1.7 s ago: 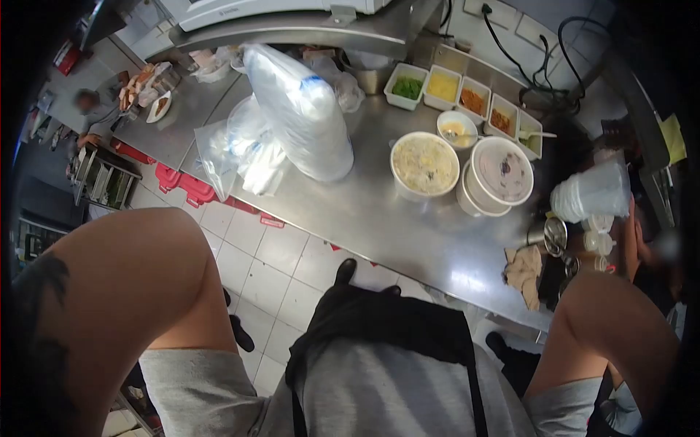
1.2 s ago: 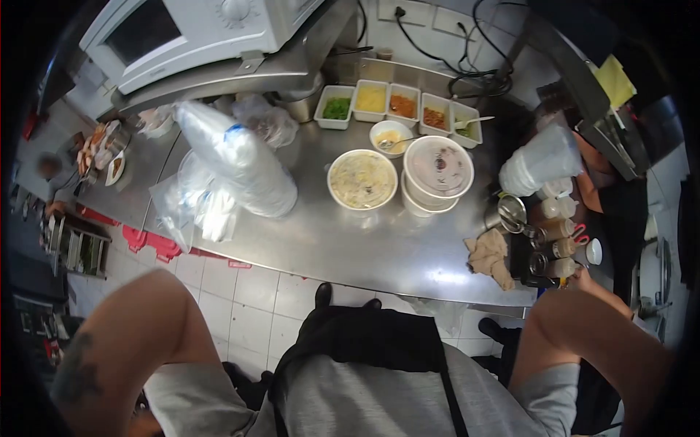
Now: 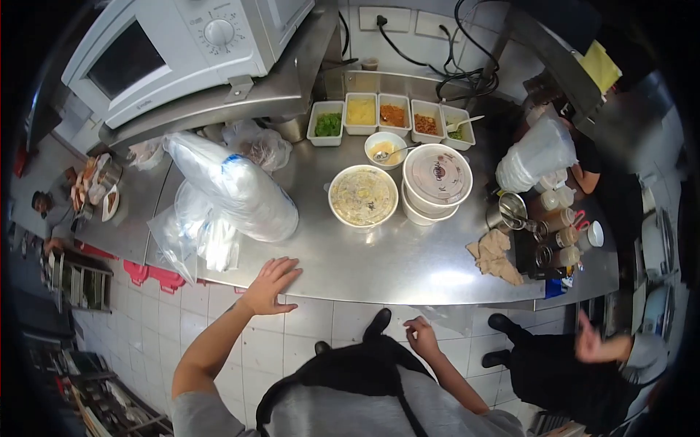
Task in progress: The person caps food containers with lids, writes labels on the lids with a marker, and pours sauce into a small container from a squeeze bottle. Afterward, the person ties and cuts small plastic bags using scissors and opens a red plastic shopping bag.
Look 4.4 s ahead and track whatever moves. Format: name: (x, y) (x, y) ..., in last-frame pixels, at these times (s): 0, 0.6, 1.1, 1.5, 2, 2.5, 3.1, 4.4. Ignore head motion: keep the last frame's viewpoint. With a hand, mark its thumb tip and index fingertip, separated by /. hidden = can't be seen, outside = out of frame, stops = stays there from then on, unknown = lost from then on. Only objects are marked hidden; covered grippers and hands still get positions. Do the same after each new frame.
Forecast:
small clear sauce cup: hidden hidden hidden hidden hidden hidden (476, 256) (440, 252)
left hand: (294, 302)/(300, 273) (295, 304)/(297, 272) (363, 292)/(355, 264) (418, 267)/(414, 252) unknown
right hand: (406, 333)/(404, 328) (375, 342)/(374, 333) (612, 264)/(610, 258) (576, 203)/(573, 195) unknown

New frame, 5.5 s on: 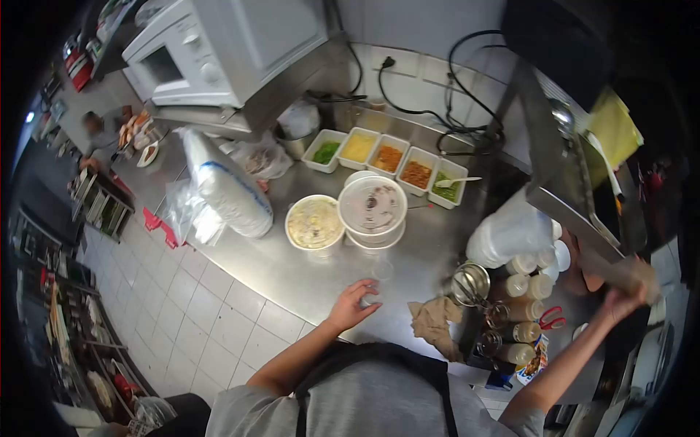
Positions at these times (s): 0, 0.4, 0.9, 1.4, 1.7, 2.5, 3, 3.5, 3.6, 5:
small clear cup lid: (381, 269) (381, 269) (381, 269) (381, 269) (381, 269) (381, 269) (381, 269) (381, 269) (381, 269) (372, 300)
squeeze bottle of light brown sauce: (618, 273) (492, 366) (391, 347) (391, 351) (396, 353) (516, 384) (612, 262) hidden hidden hidden
left hand: (379, 305)/(375, 293) (380, 308)/(384, 282) (362, 306)/(375, 276) (363, 306)/(373, 276) (369, 308)/(377, 276) (376, 311)/(382, 282) (381, 311)/(380, 281) (372, 308)/(370, 271) (371, 308)/(370, 267) (367, 312)/(373, 271)
right hand: (642, 284)/(643, 267) (524, 357)/(504, 324) (381, 317)/(382, 323) (381, 317)/(378, 325) (386, 319)/(382, 327) (542, 389)/(531, 344) (619, 252)/(629, 260) (554, 224)/(559, 213) (565, 227)/(572, 220) (377, 292)/(370, 295)

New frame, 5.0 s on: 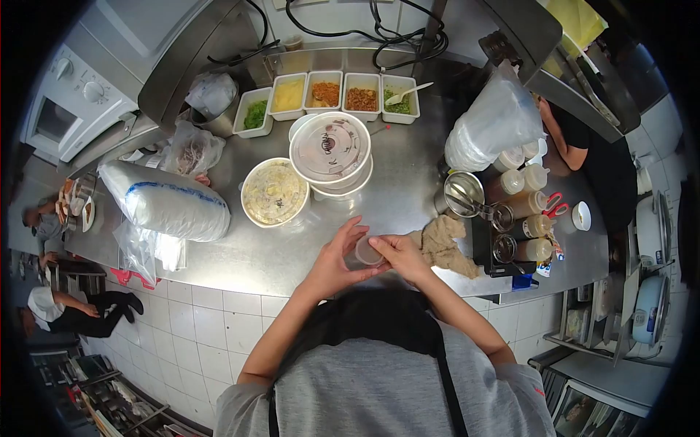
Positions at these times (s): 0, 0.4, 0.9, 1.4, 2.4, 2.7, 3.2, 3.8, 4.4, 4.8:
small clear sauce cup: (366, 253) (368, 260) (380, 260) (373, 249) (356, 226) stops
small clear cup lid: (370, 249) (370, 255) (383, 257) hidden hidden (355, 223) stops
left hand: (372, 266)/(360, 218) (373, 259)/(365, 240) (388, 262)/(382, 253) (388, 230)/(389, 214) (385, 237)/(381, 217) (362, 239)/(358, 218) (248, 248)/(236, 232) (257, 223)/(248, 195) (206, 252)/(209, 241) (211, 249)/(195, 236)
right hand: (373, 240)/(365, 244) (374, 256)/(369, 254) (388, 260)/(387, 258) (494, 265)/(479, 243) (570, 165)/(564, 167) (625, 211)/(616, 213) (438, 222)/(421, 218) (304, 161)/(302, 141) (227, 214)/(223, 176) (194, 266)/(182, 233)

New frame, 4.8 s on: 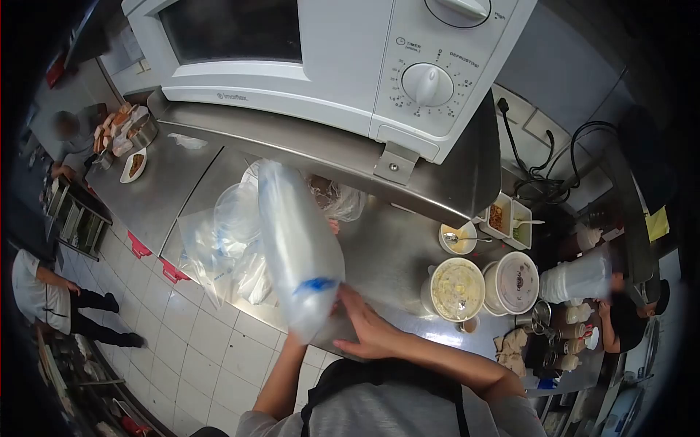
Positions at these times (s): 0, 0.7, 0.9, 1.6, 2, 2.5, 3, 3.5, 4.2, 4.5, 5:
large clear plastic pack with blue stripe: (300, 249) (321, 260) (323, 258) (316, 254) (311, 252) (312, 251) (311, 251) (309, 254) (294, 255) stops
stack of small clear cups and lids: hidden hidden (278, 168) (275, 161) (277, 164) (280, 170) (278, 170) (319, 203) (387, 259) (388, 259) (388, 253)
left hand: (331, 307)/(309, 284) (320, 297)/(281, 272) (323, 299)/(278, 276) unknown
right hand: (341, 334)/(337, 295) (302, 155)/(298, 143) (292, 156)/(290, 141) (275, 164)/(273, 143) (280, 174)/(282, 155) (265, 168)/(281, 163) (269, 176)/(277, 157) (353, 170)/(356, 149) (395, 244)/(391, 224) (394, 248)/(393, 228) (402, 241)/(394, 220)

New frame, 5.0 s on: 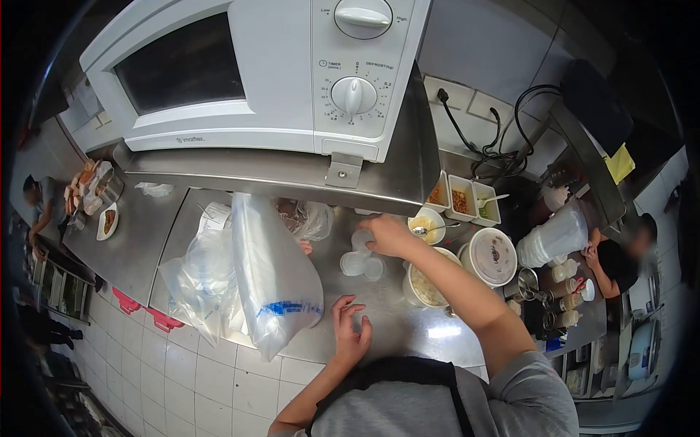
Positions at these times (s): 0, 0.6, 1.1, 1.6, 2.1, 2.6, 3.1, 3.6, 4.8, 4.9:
small clear sauce cup: hidden (367, 264) (426, 318) (479, 343) (487, 339) (515, 324) (507, 323) (498, 326) stops
squeeze bottle of dark sauce: hidden hidden (586, 266) (564, 259) (571, 256) (605, 309) (539, 347) (530, 350) stops
left hand: (365, 319)/(363, 308) (343, 300)/(353, 282) (435, 326)/(426, 304) (487, 351)/(478, 325) (491, 352)/(476, 318) (511, 339)/(506, 298) (502, 335)/(504, 297) (491, 337)/(497, 304) (488, 340)/(490, 307) (488, 340)/(490, 307)
right hand: (372, 244)/(360, 226) (376, 276)/(375, 249) (467, 324)/(477, 309) (562, 261)/(567, 250) (562, 261)/(571, 245) (610, 308)/(616, 297) (525, 352)/(518, 331) (514, 347)/(504, 338) stops

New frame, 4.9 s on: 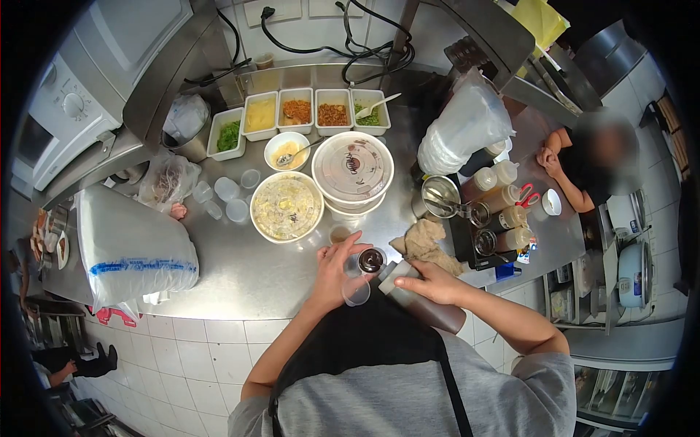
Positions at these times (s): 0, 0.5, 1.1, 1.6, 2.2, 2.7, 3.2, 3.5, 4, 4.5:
small clear sauce cup: (371, 261) (311, 267) (288, 276) (287, 276) (279, 278) (283, 277) (282, 275) (308, 277) (356, 242) (377, 242)
small clear cup lid: (355, 291) (296, 280) (277, 294) (275, 301) (273, 278) (280, 276) (281, 274) (306, 275) (357, 239) (379, 241)
squeeze bottle of dark sauce: (421, 296) (524, 231) (507, 152) hidden hidden hidden hidden hidden hidden (523, 156)
left hand: (373, 278)/(359, 233) (321, 282)/(294, 247) (294, 299)/(269, 261) (281, 307)/(271, 284) (283, 282)/(275, 270) (281, 279)/(276, 271) (282, 277)/(277, 273) (306, 278)/(301, 269) (354, 251)/(344, 231) (512, 165)/(525, 136)
right hand: (398, 282)/(401, 273) (539, 225)/(522, 199) (497, 141)/(515, 135) (461, 200)/(460, 193) (295, 287)/(283, 265) (285, 273)/(282, 263) (285, 273)/(286, 270) (313, 269)/(311, 264) (354, 234)/(357, 227) (382, 231)/(376, 230)

